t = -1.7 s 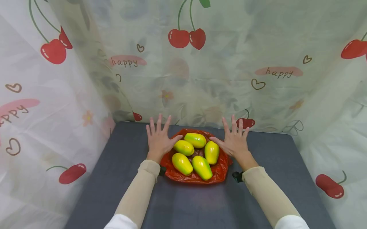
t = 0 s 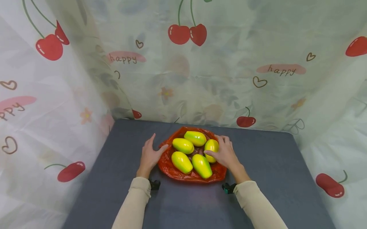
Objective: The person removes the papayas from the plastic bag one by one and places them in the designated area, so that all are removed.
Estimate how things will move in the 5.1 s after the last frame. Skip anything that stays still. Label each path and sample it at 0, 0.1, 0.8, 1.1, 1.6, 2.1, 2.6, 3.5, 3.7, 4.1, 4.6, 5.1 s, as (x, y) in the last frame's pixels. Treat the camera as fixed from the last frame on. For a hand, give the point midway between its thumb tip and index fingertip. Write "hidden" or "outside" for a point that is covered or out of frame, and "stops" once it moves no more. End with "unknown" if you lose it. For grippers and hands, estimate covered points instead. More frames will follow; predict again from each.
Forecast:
yellow-green papaya: (212, 151) (212, 151) (212, 151) (212, 151) (211, 150) (211, 150) (212, 148) (224, 143) (227, 143) (235, 142) (242, 140) (244, 142)
left hand: (162, 138) (162, 139) (164, 144) (165, 146) (164, 148) stops
right hand: (209, 142) (209, 142) (209, 144) (209, 145) (209, 145) (210, 145) (211, 143) (224, 138) (227, 139) (235, 138) (243, 136) (245, 138)

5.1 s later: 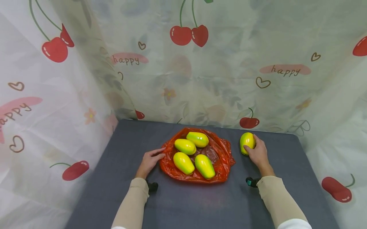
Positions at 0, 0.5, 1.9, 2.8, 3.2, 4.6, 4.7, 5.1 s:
right hand: (248, 139) (249, 139) (231, 138) (210, 149) (202, 154) (200, 161) stops

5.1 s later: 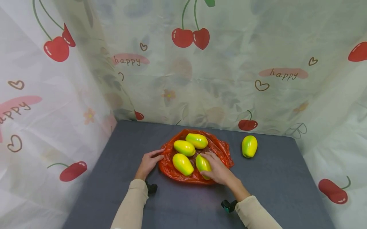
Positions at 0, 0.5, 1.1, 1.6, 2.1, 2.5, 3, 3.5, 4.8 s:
yellow-green papaya: (204, 167) (207, 162) (216, 157) (227, 151) (240, 148) (249, 147) (262, 145) (267, 146) (264, 150)
right hand: (200, 161) (202, 157) (211, 152) (223, 146) (237, 143) (246, 142) (258, 139) (264, 140) (262, 144)

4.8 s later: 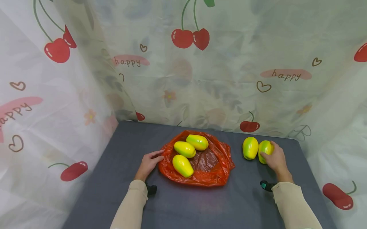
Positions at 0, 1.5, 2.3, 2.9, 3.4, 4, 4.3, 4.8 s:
right hand: (264, 146) (252, 139) (229, 140) (215, 143) (205, 142) (197, 142) stops

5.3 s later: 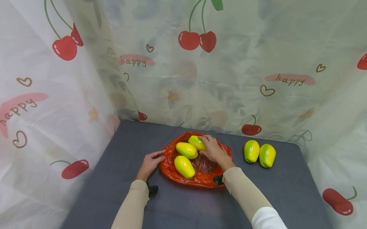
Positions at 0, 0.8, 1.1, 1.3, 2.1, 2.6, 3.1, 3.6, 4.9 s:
yellow-green papaya: (198, 143) (201, 143) (203, 144) (205, 144) (219, 142) (233, 141) (247, 141) (263, 144) (286, 164)
right hand: (198, 143) (202, 142) (204, 144) (206, 144) (219, 142) (232, 141) (246, 142) (263, 144) (286, 163)

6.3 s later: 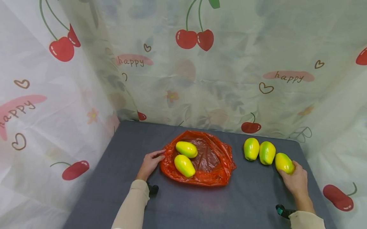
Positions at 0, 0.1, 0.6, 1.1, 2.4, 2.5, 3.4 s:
right hand: (285, 163) (285, 163) (287, 164) (283, 164) (275, 150) (273, 149) (250, 146)

